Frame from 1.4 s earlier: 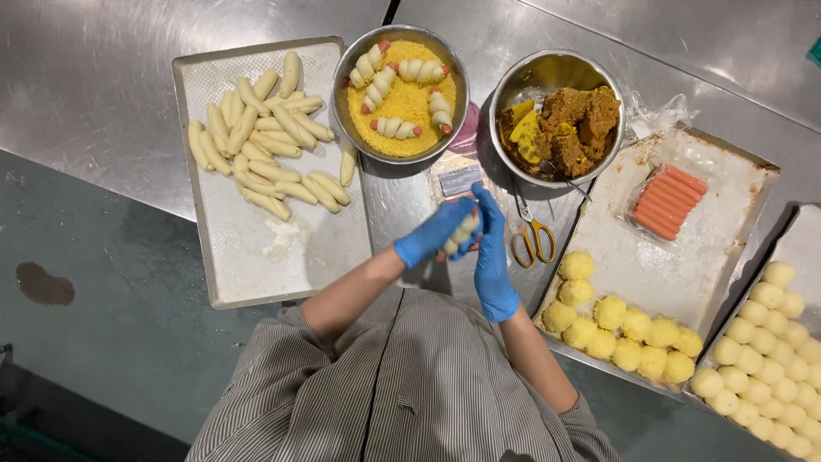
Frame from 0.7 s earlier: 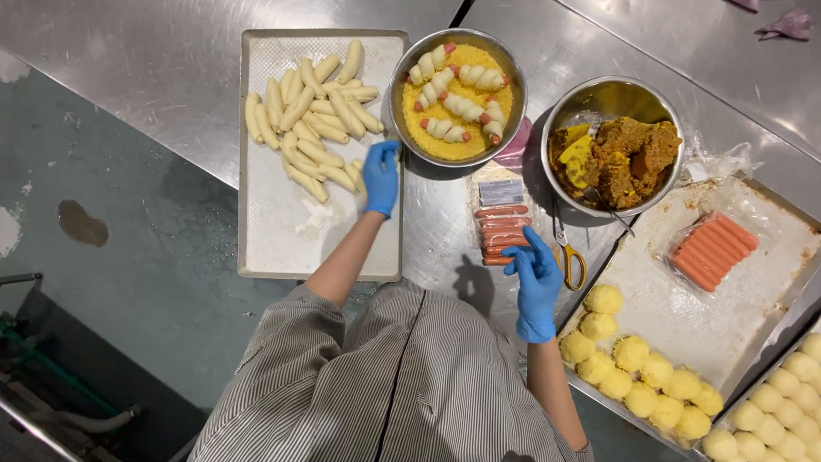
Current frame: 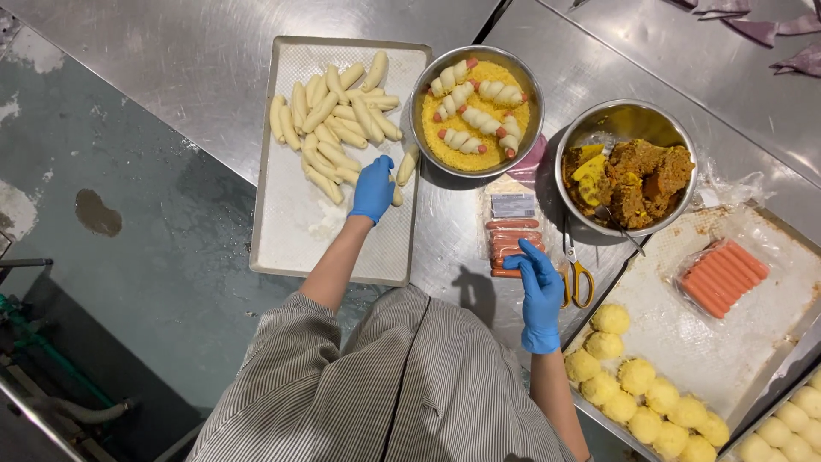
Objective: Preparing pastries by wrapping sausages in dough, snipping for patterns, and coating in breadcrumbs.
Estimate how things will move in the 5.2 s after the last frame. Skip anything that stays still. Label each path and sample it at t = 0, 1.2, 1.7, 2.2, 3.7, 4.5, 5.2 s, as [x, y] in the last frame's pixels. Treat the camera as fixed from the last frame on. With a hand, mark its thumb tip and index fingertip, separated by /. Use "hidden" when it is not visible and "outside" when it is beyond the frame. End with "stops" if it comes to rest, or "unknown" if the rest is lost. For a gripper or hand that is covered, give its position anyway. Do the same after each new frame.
pale dough log: [321, 164] [508, 239] [518, 256] [484, 254] [498, 257] [596, 314] [616, 306]
pink sausage: hidden hidden hidden hidden hidden [533, 253] [565, 255]
left hand: [391, 180]/[387, 168] [486, 231]/[493, 219] [526, 262]/[531, 238] [439, 172]/[435, 214] [457, 161]/[448, 206] [554, 283]/[553, 263] [561, 264]/[568, 252]
right hand: [522, 264]/[523, 243] [515, 251]/[519, 230] [500, 277]/[505, 262] [482, 278]/[485, 273] [497, 299]/[502, 281] [581, 320]/[569, 320] [588, 299]/[604, 290]

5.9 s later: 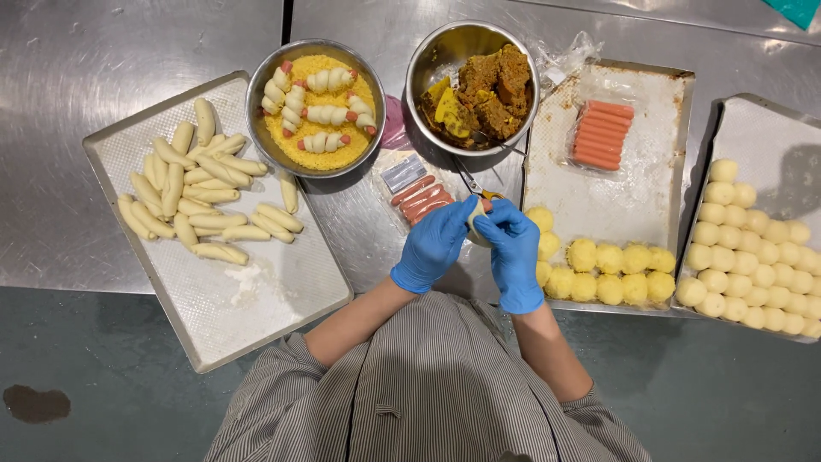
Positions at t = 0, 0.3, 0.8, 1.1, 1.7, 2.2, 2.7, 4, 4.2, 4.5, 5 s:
pale dough log: [477, 223] [473, 222] [468, 232] [443, 220] [446, 212] [447, 266] [432, 211] [449, 209] [450, 210] [449, 200] [436, 190]
pink sausage: [473, 210] [459, 218] [459, 231] [416, 190] [429, 205] [445, 285] [430, 208] [454, 202] [456, 204] [453, 190] [440, 179]
left hand: [464, 223]/[471, 198] [467, 224]/[467, 200] [458, 243]/[463, 233] [405, 186]/[412, 207] [435, 217]/[435, 232] [438, 286]/[433, 289] [417, 207]/[413, 231] [429, 233]/[437, 226] [431, 237]/[441, 224] [431, 218]/[444, 203] [422, 202]/[440, 203]
right hand: [480, 222]/[486, 224] [478, 230]/[487, 225] [471, 229]/[469, 218] [484, 249]/[458, 273] [451, 229]/[447, 228] [441, 238]/[432, 224] [428, 258]/[415, 256] [452, 227]/[440, 241] [449, 243]/[433, 249] [469, 211]/[452, 255] [443, 243]/[451, 268]

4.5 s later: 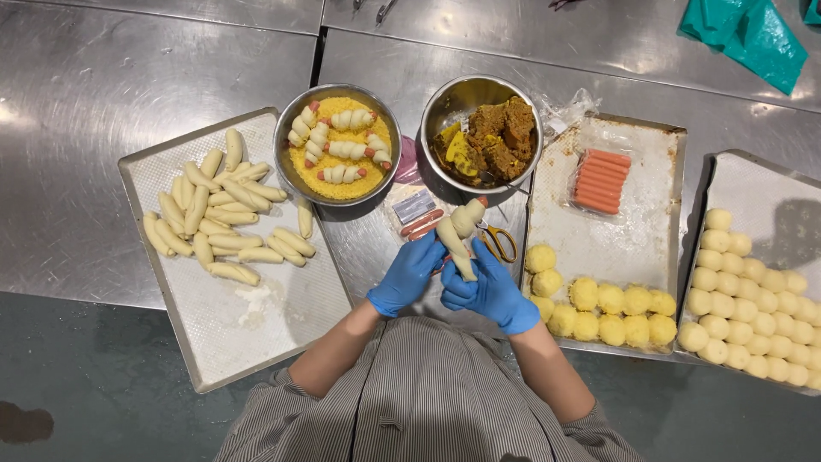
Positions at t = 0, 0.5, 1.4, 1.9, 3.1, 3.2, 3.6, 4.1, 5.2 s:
pale dough log: [458, 231] [445, 222] [442, 272] [437, 258] [422, 242] [424, 244] [427, 245] [432, 246] [436, 250]
pink sausage: [462, 222] [448, 213] [450, 278] [440, 256] [426, 239] [428, 241] [429, 242] [435, 242] [438, 245]
left hand: [441, 247]/[453, 235] [432, 233]/[448, 235] [456, 265]/[463, 268] [444, 282]/[456, 240] [438, 248]/[442, 222] [442, 253]/[452, 214] [458, 261]/[453, 226] [458, 254]/[452, 228] [453, 258]/[441, 246]
right hand: [477, 241]/[460, 283] [450, 272]/[457, 296] [435, 255]/[435, 240] [448, 247]/[447, 233] [443, 255]/[441, 240] [442, 256]/[441, 239] [442, 251]/[445, 236] [444, 245]/[449, 234] [433, 265]/[440, 258]

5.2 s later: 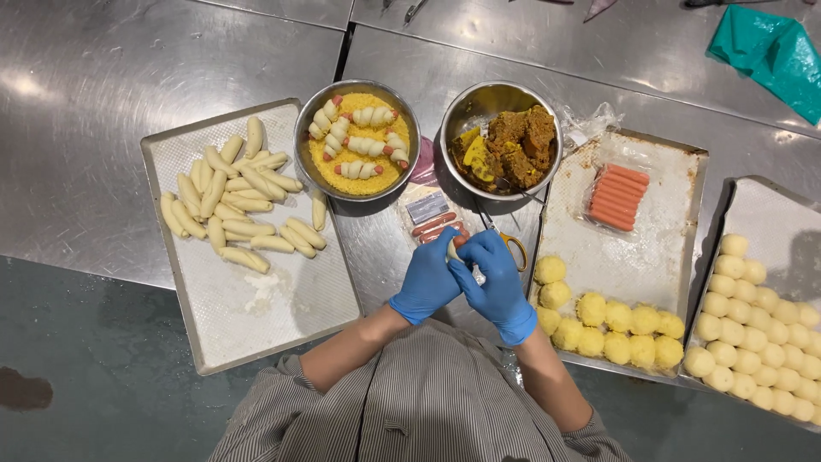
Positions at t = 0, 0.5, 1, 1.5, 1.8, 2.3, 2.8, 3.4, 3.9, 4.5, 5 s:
pale dough log: [457, 249] [449, 269] [423, 231] [362, 189] stops
pink sausage: [459, 244] [452, 265] [425, 230] [362, 189] stops
pale dough log: [263, 182] [263, 182] [263, 182] [263, 182] [263, 182] [266, 183] [387, 226] [417, 225] [450, 265] [440, 252] [432, 238]
left hand: [472, 258]/[461, 246] [466, 287]/[471, 254] [441, 234]/[432, 225] [392, 207]/[379, 184] [320, 212]/[320, 208] [271, 169]/[256, 167] [371, 230]/[371, 213] [366, 218]/[367, 207] [499, 285]/[479, 223] [477, 261]/[426, 178] [456, 246]/[468, 239]
right hand: [452, 263]/[459, 257] [459, 272]/[465, 270] [452, 265]/[451, 221] [440, 268]/[448, 228] [463, 261]/[454, 277] [451, 262]/[444, 275] [425, 242]/[426, 217] [490, 238]/[487, 225] [483, 238]/[449, 207] [441, 242]/[444, 209] [446, 235]/[438, 220]

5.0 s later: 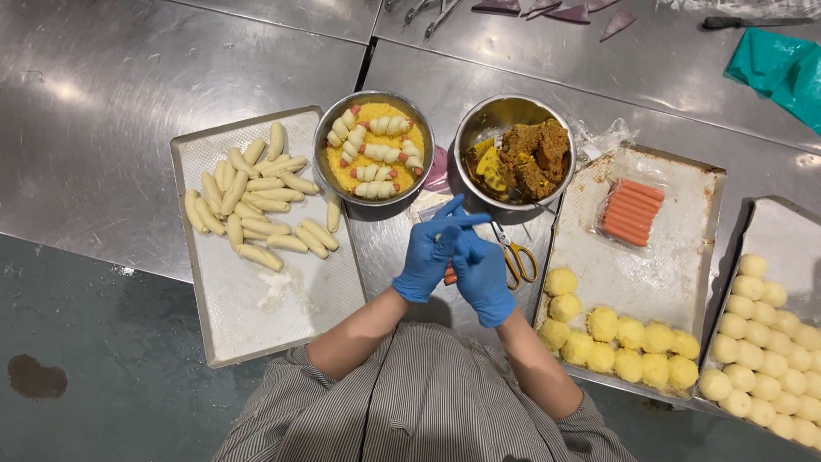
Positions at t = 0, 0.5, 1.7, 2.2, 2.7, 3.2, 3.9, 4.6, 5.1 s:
pale dough log: [449, 239] [451, 249] [453, 263] [540, 289] [532, 278] [509, 260] [490, 249] [471, 246] [466, 263]
pink sausage: hidden hidden hidden hidden [465, 248] [484, 223] [487, 239] [456, 228] [456, 236]
left hand: [471, 248]/[482, 243] [479, 232]/[478, 238] [397, 186]/[398, 225] [482, 258]/[480, 247] [470, 266]/[475, 251] [485, 233]/[482, 210] [478, 248]/[481, 223] [442, 226]/[448, 245] [440, 227]/[469, 239]
right hand: [459, 239]/[452, 223] [445, 270]/[447, 252] [460, 294]/[462, 286] [525, 293]/[527, 291] [512, 281]/[523, 263] [493, 265]/[510, 254] [492, 256]/[497, 258] [491, 262]/[474, 280] [483, 287]/[484, 321]

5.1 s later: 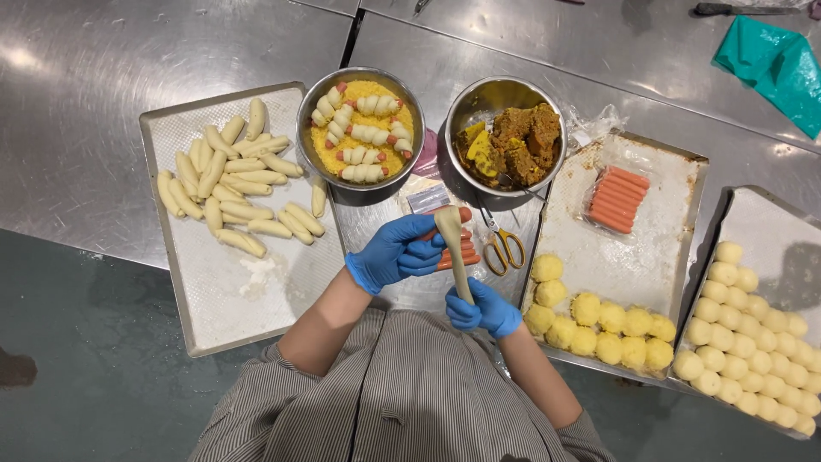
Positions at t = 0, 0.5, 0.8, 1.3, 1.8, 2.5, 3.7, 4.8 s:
pale dough log: [455, 250] [452, 237] [442, 252] [434, 220] [456, 285] [456, 219] [447, 265] [444, 238]
pink sausage: [445, 223] [437, 232] [438, 242] [427, 205] [456, 285] [458, 217] [461, 271] [450, 234]
left hand: [429, 214]/[458, 226] [435, 240]/[436, 251] [424, 234]/[418, 256] [420, 221]/[413, 229] [432, 264]/[445, 277] [439, 247]/[452, 234] [464, 288]/[472, 272] [468, 244]/[462, 194]
right hand: [470, 274]/[471, 308] [458, 261]/[451, 251] [441, 317]/[435, 323] [444, 246]/[473, 195] [440, 304]/[423, 274] [461, 242]/[454, 263] [452, 251]/[451, 237] [456, 247]/[464, 235]

